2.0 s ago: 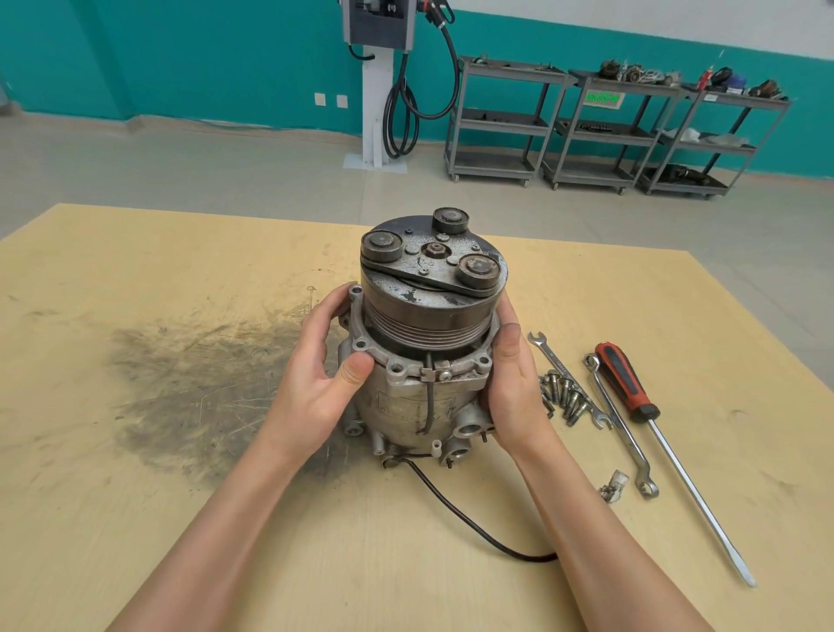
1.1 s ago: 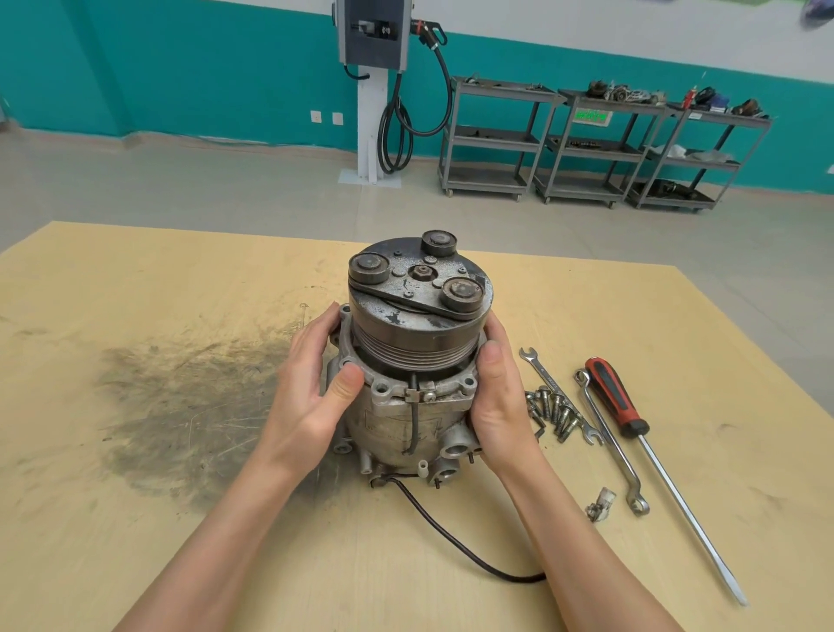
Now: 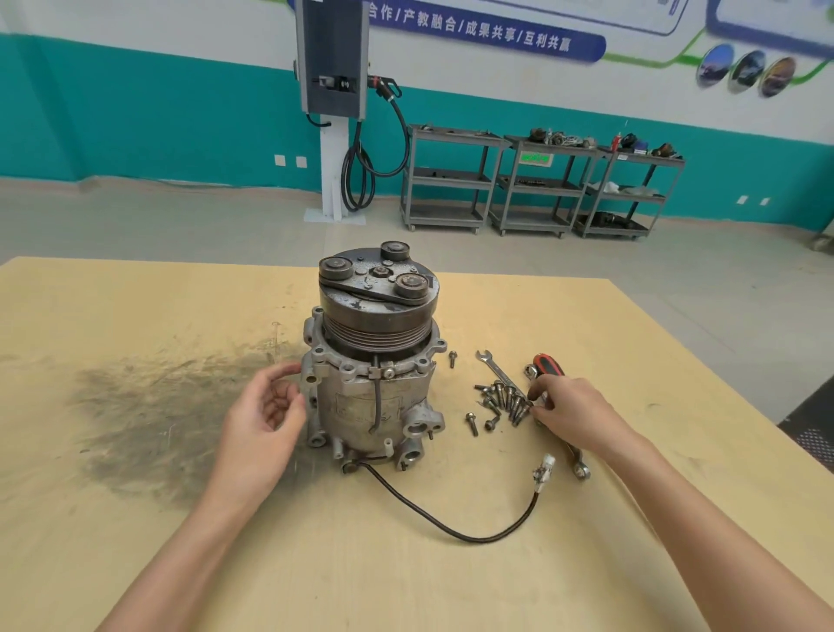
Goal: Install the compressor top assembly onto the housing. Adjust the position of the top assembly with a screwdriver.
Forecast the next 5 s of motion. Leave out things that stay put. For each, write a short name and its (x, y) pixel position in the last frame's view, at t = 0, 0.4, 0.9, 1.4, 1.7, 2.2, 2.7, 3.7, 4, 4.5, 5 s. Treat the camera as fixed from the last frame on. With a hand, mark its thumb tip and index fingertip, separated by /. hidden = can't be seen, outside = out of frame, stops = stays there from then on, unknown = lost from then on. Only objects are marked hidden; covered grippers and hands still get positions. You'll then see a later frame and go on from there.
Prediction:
short steel bolt: (472, 424) (472, 424) (472, 424) (472, 423) (474, 322) (435, 346) (423, 354) (423, 357) hidden hidden hidden
left hand: (303, 395)/(303, 364) (303, 399)/(302, 369) (304, 398)/(298, 369) (299, 395)/(299, 370) (320, 400)/(297, 346) (367, 432)/(311, 343) (375, 430)/(347, 360) (364, 427)/(340, 357) stops
right hand: (536, 404)/(529, 398) (530, 399)/(524, 394) (502, 373)/(498, 375) (474, 410)/(468, 409) (475, 314)/(467, 299) (432, 345)/(434, 331) (419, 348)/(423, 343) (421, 341)/(421, 345) (419, 344)/(426, 347) (411, 345)/(425, 348) (412, 345)/(426, 348)

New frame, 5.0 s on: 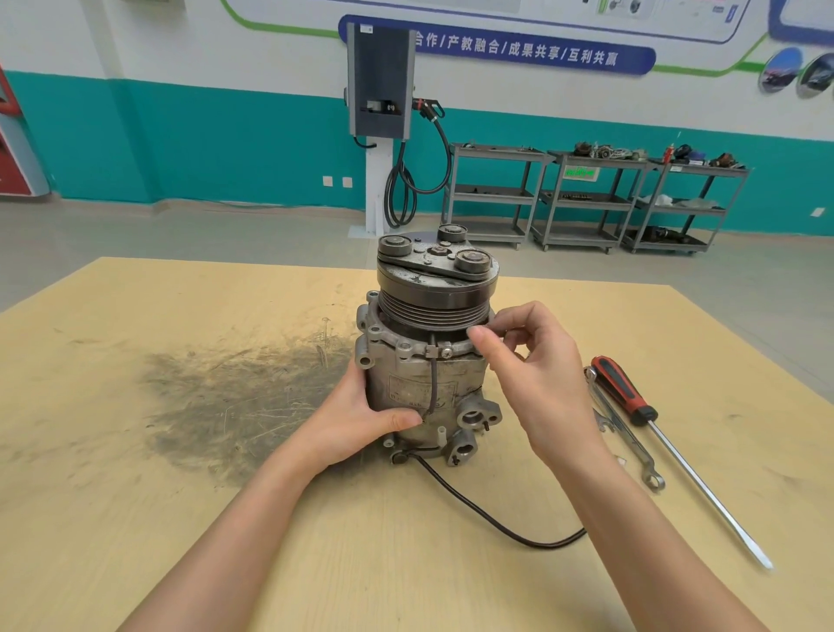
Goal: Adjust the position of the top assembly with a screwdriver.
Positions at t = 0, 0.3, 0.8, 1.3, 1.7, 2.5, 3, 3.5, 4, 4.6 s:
right hand: (470, 325)/(485, 329) (479, 325)/(479, 329) (476, 324)/(479, 327) (466, 322)/(483, 330) (468, 329)/(487, 347) (468, 330)/(488, 347) (458, 341)/(477, 343) (452, 363)/(473, 334) (452, 367)/(483, 343) (470, 327)/(489, 341)

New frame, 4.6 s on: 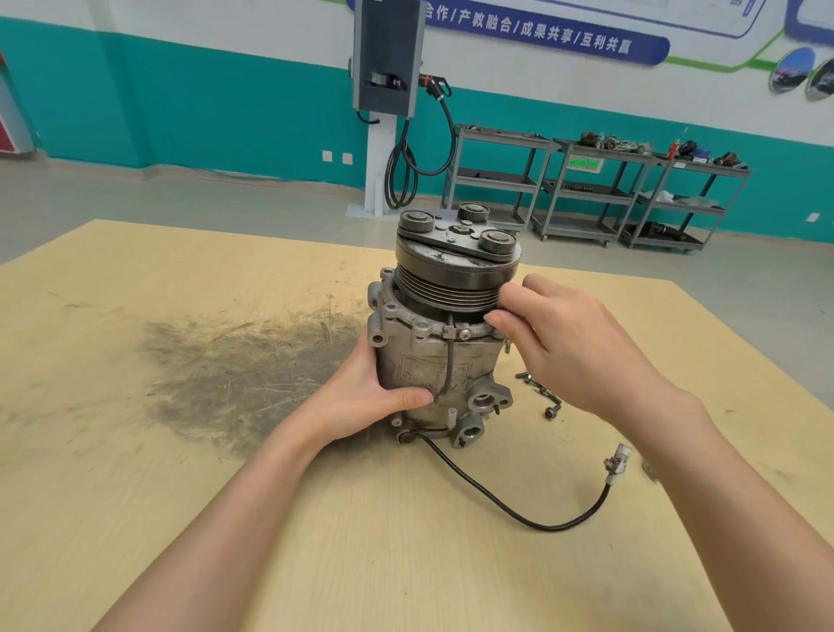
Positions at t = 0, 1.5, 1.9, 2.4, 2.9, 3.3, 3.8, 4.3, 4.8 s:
left hand: (431, 392)/(403, 315) (427, 393)/(400, 319) (434, 394)/(400, 322) (436, 392)/(400, 315) (449, 411)/(408, 317) (454, 411)/(419, 322) stops
right hand: (491, 310)/(507, 324) (488, 316)/(511, 326) (495, 312)/(501, 318) (542, 258)/(543, 265) (440, 300)/(487, 192) (431, 292)/(482, 205) (513, 264)/(545, 213) (524, 310)/(521, 316) (501, 317)/(498, 316)

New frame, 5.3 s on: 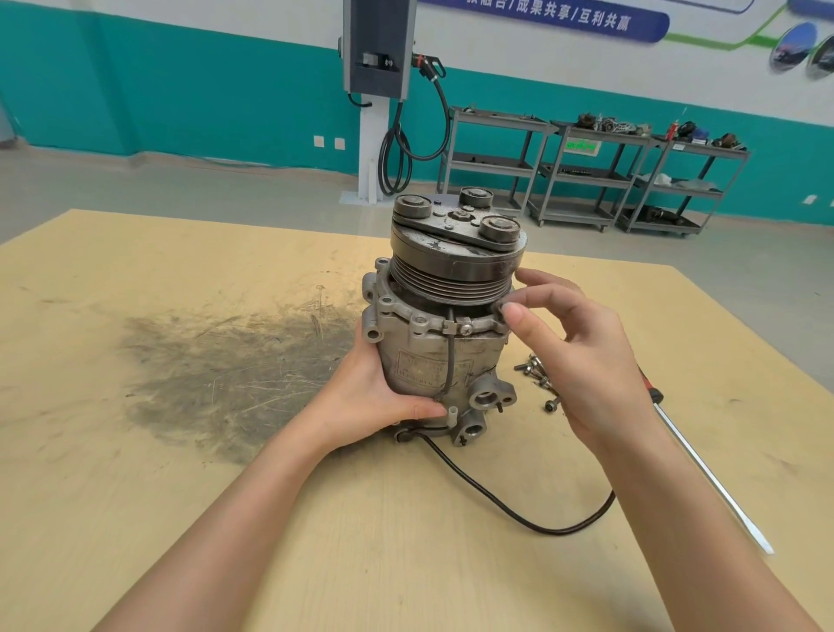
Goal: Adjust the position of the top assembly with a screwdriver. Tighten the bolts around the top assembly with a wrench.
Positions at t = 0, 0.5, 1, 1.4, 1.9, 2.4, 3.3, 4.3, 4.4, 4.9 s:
silver open-end wrench: (578, 366) (578, 366) (578, 366) (578, 366) (581, 359) (650, 232) (605, 277) (433, 348) (442, 337) (672, 253)
left hand: (447, 411)/(408, 315) (444, 409)/(406, 314) (444, 411)/(407, 316) (440, 408)/(404, 317) (445, 411)/(407, 318) (445, 411)/(407, 318) (444, 408)/(404, 315) (442, 409)/(424, 342) (445, 408)/(437, 347) (443, 414)/(405, 319)
right hand: (500, 305)/(498, 306) (493, 303)/(508, 314) (495, 303)/(506, 317) (608, 360)/(601, 363) (578, 382)/(601, 380) (604, 248)/(593, 259) (554, 276)/(545, 285) (476, 331)/(463, 337) (472, 326)/(464, 332) (604, 248)/(586, 271)

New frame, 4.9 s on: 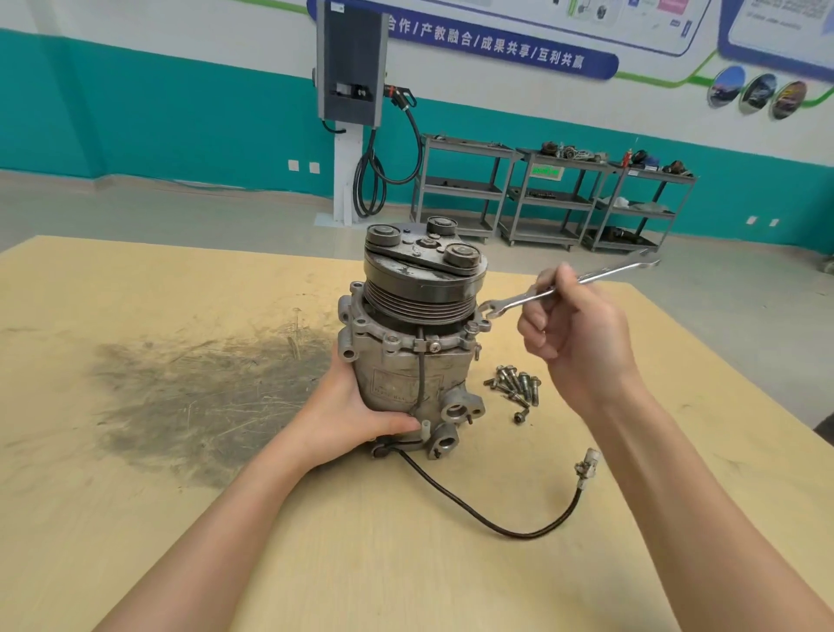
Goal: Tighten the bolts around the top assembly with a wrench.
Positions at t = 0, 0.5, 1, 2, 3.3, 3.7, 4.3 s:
silver open-end wrench: (568, 284) (534, 294) (531, 300) (576, 338) (374, 332) (583, 282) (530, 298)
left hand: (418, 427)/(380, 338) (421, 423)/(378, 331) (420, 423)/(377, 331) (417, 421)/(371, 328) (421, 418)/(397, 335) (419, 425)/(377, 332) (421, 423)/(376, 330)
right hand: (556, 271)/(540, 291) (524, 284)/(518, 300) (518, 285)/(510, 304) (543, 312)/(512, 326) (396, 317)/(411, 326) (590, 243)/(545, 287) (528, 263)/(507, 304)

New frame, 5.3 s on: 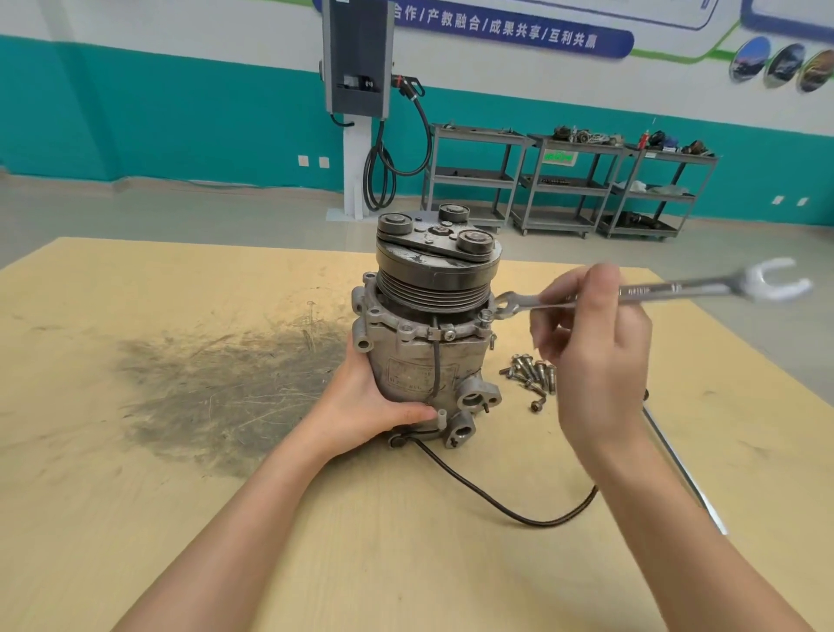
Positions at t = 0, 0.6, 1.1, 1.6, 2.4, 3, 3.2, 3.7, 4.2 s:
metal compressor with pulley top: (431, 326) (431, 326) (430, 326) (430, 327) (430, 326) (428, 327) (426, 328) (428, 327) (413, 329)
silver open-end wrench: (633, 293) (541, 279) (567, 337) (572, 280) (532, 297) (510, 228) (475, 228) (459, 226) (467, 205)
left hand: (436, 414)/(389, 324) (435, 412)/(387, 321) (437, 414)/(390, 323) (437, 412)/(390, 321) (438, 413)/(391, 320) (437, 412)/(391, 322) (434, 414)/(387, 323) (364, 268)/(395, 295) (335, 308)/(347, 284)
right hand: (598, 260)/(545, 298) (534, 255)/(520, 285) (508, 302)/(507, 328) (538, 271)/(512, 304) (473, 313)/(485, 321) (459, 222)/(495, 200) (411, 213)/(491, 166) (402, 209)/(461, 224) (422, 203)/(441, 230)

